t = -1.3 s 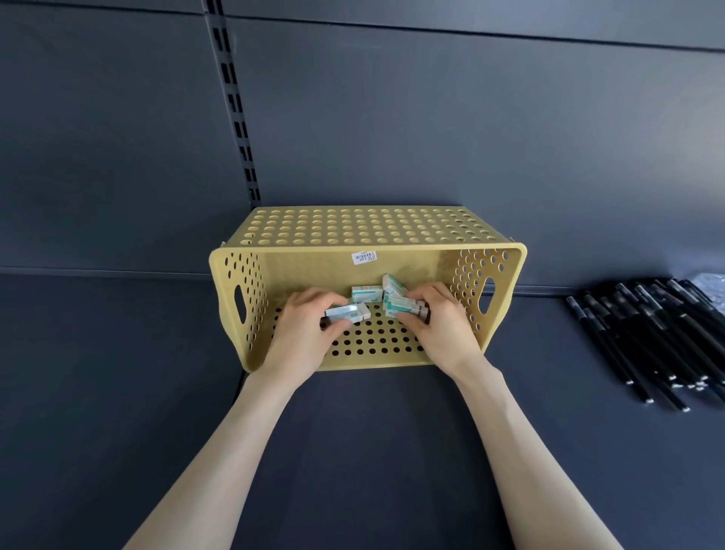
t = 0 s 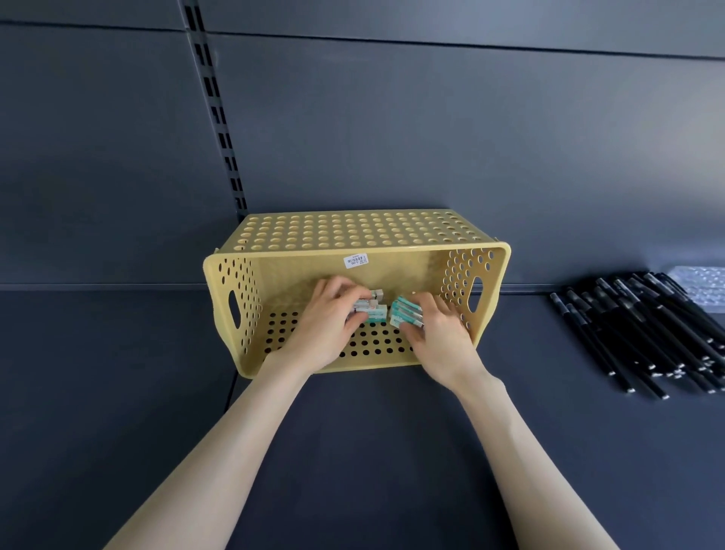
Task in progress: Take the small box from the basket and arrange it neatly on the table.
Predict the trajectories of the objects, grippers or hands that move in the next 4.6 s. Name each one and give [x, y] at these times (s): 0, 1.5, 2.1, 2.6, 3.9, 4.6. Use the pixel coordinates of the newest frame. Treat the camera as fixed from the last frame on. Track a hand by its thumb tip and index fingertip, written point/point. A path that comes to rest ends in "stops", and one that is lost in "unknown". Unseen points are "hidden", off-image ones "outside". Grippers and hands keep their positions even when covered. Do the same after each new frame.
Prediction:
small white and teal box: [407, 312] outside outside outside outside outside
small white and teal box: [369, 308] outside outside outside outside outside
left hand: [367, 309]/[367, 286] outside outside outside outside outside
right hand: [403, 319]/[409, 293] outside outside outside outside outside

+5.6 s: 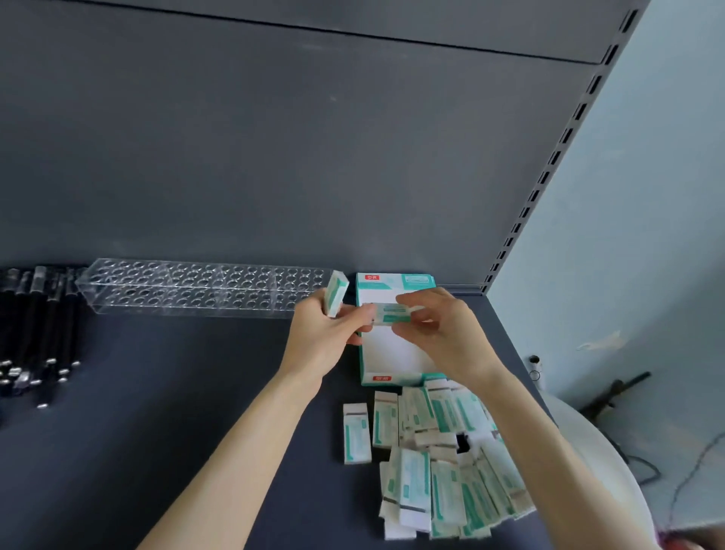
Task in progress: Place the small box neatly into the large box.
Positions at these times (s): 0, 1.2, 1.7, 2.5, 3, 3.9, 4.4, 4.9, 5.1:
small white and teal box: [392, 314] [379, 306] stops
small white and teal box: [335, 293] [354, 304] [389, 312] [417, 311] [418, 306] stops
small white and teal box: hidden hidden hidden hidden [485, 476] [474, 487] [455, 478] [456, 393] [425, 346]
small white and teal box: [415, 488] [415, 488] [415, 488] [415, 488] [415, 488] [408, 472] [401, 472] [377, 395] [346, 356]
left hand: [371, 305]/[360, 304] [357, 314]/[350, 303] [375, 313]/[377, 297] [401, 367]/[358, 298] [403, 368]/[363, 298] [441, 498]/[407, 474] [411, 493]/[408, 494] [381, 414]/[369, 389] [371, 368]/[382, 356]
right hand: [394, 324]/[393, 298] [400, 304]/[384, 303] [395, 323]/[387, 299] [423, 306]/[412, 304] [421, 299]/[411, 298] [452, 502]/[445, 466] [446, 518]/[439, 454] [456, 392]/[465, 386] [416, 354]/[415, 347]

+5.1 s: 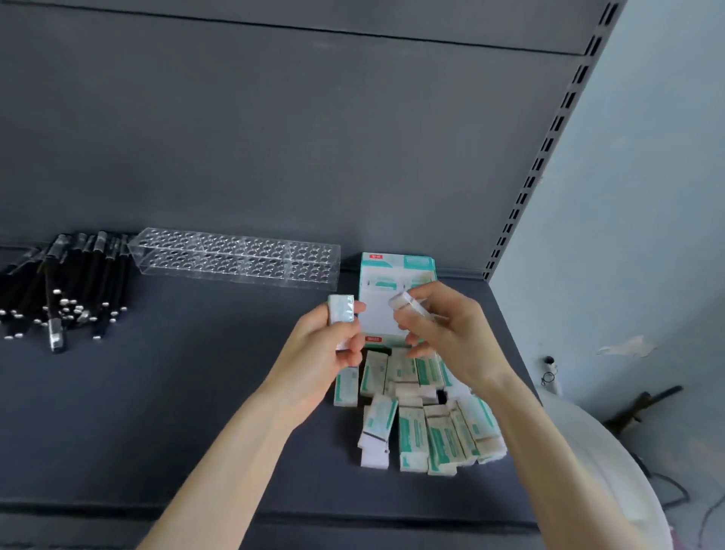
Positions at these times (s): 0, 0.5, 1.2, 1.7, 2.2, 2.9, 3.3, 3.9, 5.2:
small white and teal box: [410, 306] [388, 291] [381, 295] [382, 294] hidden hidden [382, 293] stops
small white and teal box: [341, 312] [342, 279] [337, 289] [344, 285] [363, 279] [372, 278] [418, 290] [416, 291] [439, 316]
left hand: [359, 319]/[370, 311] [372, 285]/[375, 285] [338, 282]/[344, 284] [348, 279]/[354, 277] [357, 278]/[353, 260] [377, 288]/[373, 276] [391, 324]/[372, 274] [388, 326]/[364, 276] [386, 417]/[368, 410]
right hand: [399, 309]/[399, 304] [386, 301]/[383, 274] [393, 296]/[387, 294] [388, 296]/[378, 290] [382, 296]/[382, 278] [388, 290]/[388, 288] [425, 301]/[420, 287] [418, 289]/[407, 288] [461, 435]/[479, 405]

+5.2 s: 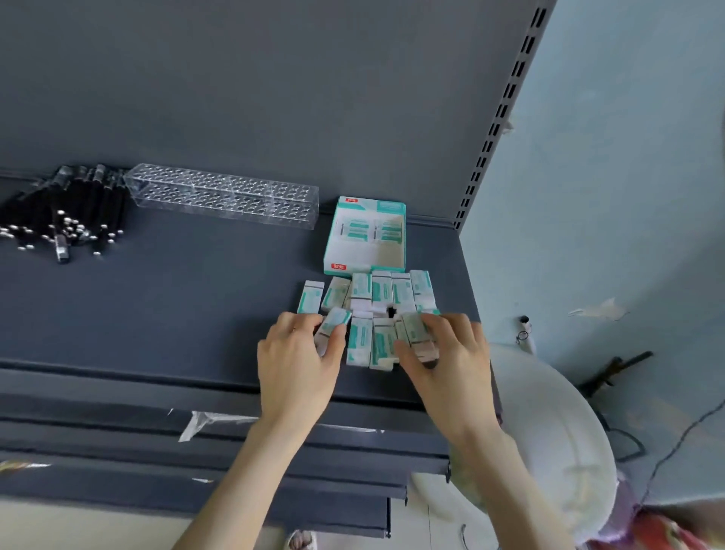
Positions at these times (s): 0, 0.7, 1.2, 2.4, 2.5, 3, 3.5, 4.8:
small white and teal box: [418, 335] [416, 306] [358, 229] [354, 238] [354, 237] [353, 239] stops
small white and teal box: [332, 327] [327, 301] [311, 233] [310, 230] [312, 229] [313, 231] [316, 224] [391, 248]
left hand: [339, 322]/[326, 320] [330, 307]/[316, 306] [333, 227]/[340, 249] [328, 230]/[322, 233] [327, 230]/[323, 234] [327, 232]/[326, 233] [321, 227]/[322, 219] [350, 250]/[333, 219]
right hand: [401, 341]/[421, 319] [411, 309]/[413, 279] [358, 236]/[366, 229] [358, 240]/[359, 231] [358, 240]/[358, 230] [354, 243]/[356, 237] [356, 238]/[356, 230] [386, 247]/[381, 244]

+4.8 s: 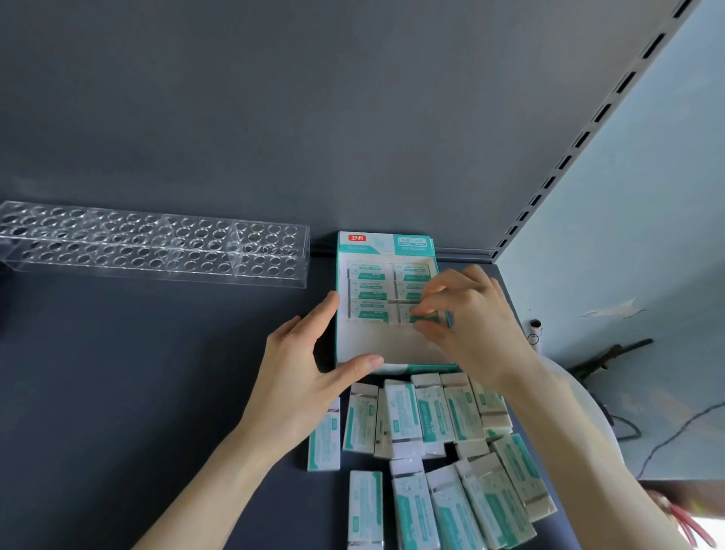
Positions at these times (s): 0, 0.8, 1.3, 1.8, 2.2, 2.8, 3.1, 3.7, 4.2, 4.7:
small white and teal box: [496, 499] [496, 499] [537, 474] [557, 503] [502, 448] [391, 330] [375, 326] [369, 330] stops
small white and teal box: [366, 509] [366, 509] [358, 503] [355, 526] [356, 474] [319, 315] [312, 313] [322, 303] [370, 319] [417, 332]
left hand: [381, 359]/[340, 283] [386, 397]/[373, 361] [374, 515]/[332, 494] [366, 537]/[353, 510] [369, 476]/[368, 490] [362, 312]/[367, 333] [310, 304]/[316, 312] [315, 301]/[339, 287] [369, 346]/[360, 300] [387, 362]/[350, 285]
right hand: [417, 316]/[409, 310] [477, 379]/[471, 380] [520, 502]/[536, 450] [546, 504]/[571, 505] [499, 453]/[517, 439] [390, 342]/[394, 317] [378, 329]/[379, 317] [373, 332]/[364, 324] [397, 324]/[394, 302] [426, 337]/[424, 313]

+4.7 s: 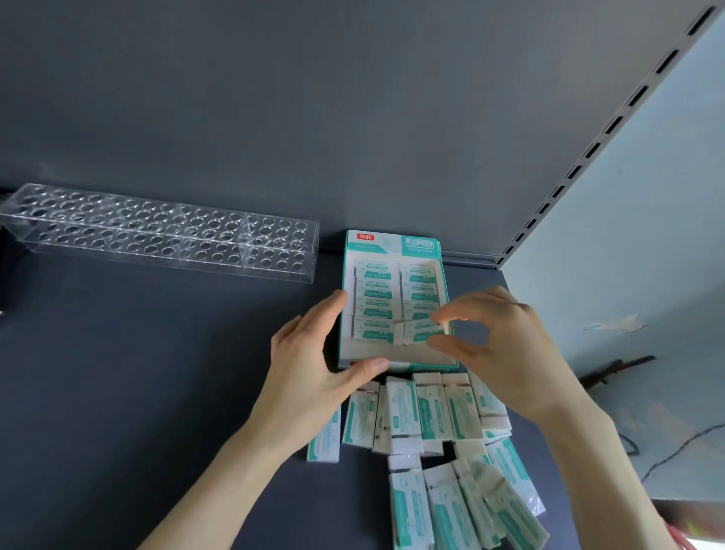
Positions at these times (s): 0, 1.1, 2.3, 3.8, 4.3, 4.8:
small white and teal box: [512, 510] [512, 510] [544, 529] [369, 344] [372, 347] [374, 351]
small white and teal box: [410, 506] [410, 506] [387, 529] [313, 319] [343, 320] [391, 328]
left hand: [390, 359]/[357, 282] [389, 362]/[375, 326] [384, 535]/[398, 539] [319, 311]/[326, 313] [346, 320]/[335, 297] [365, 333]/[350, 307]
right hand: [429, 337]/[428, 313] [460, 364]/[453, 357] [517, 525]/[539, 513] [377, 348]/[377, 326] [380, 336]/[380, 310] [402, 345]/[400, 319]

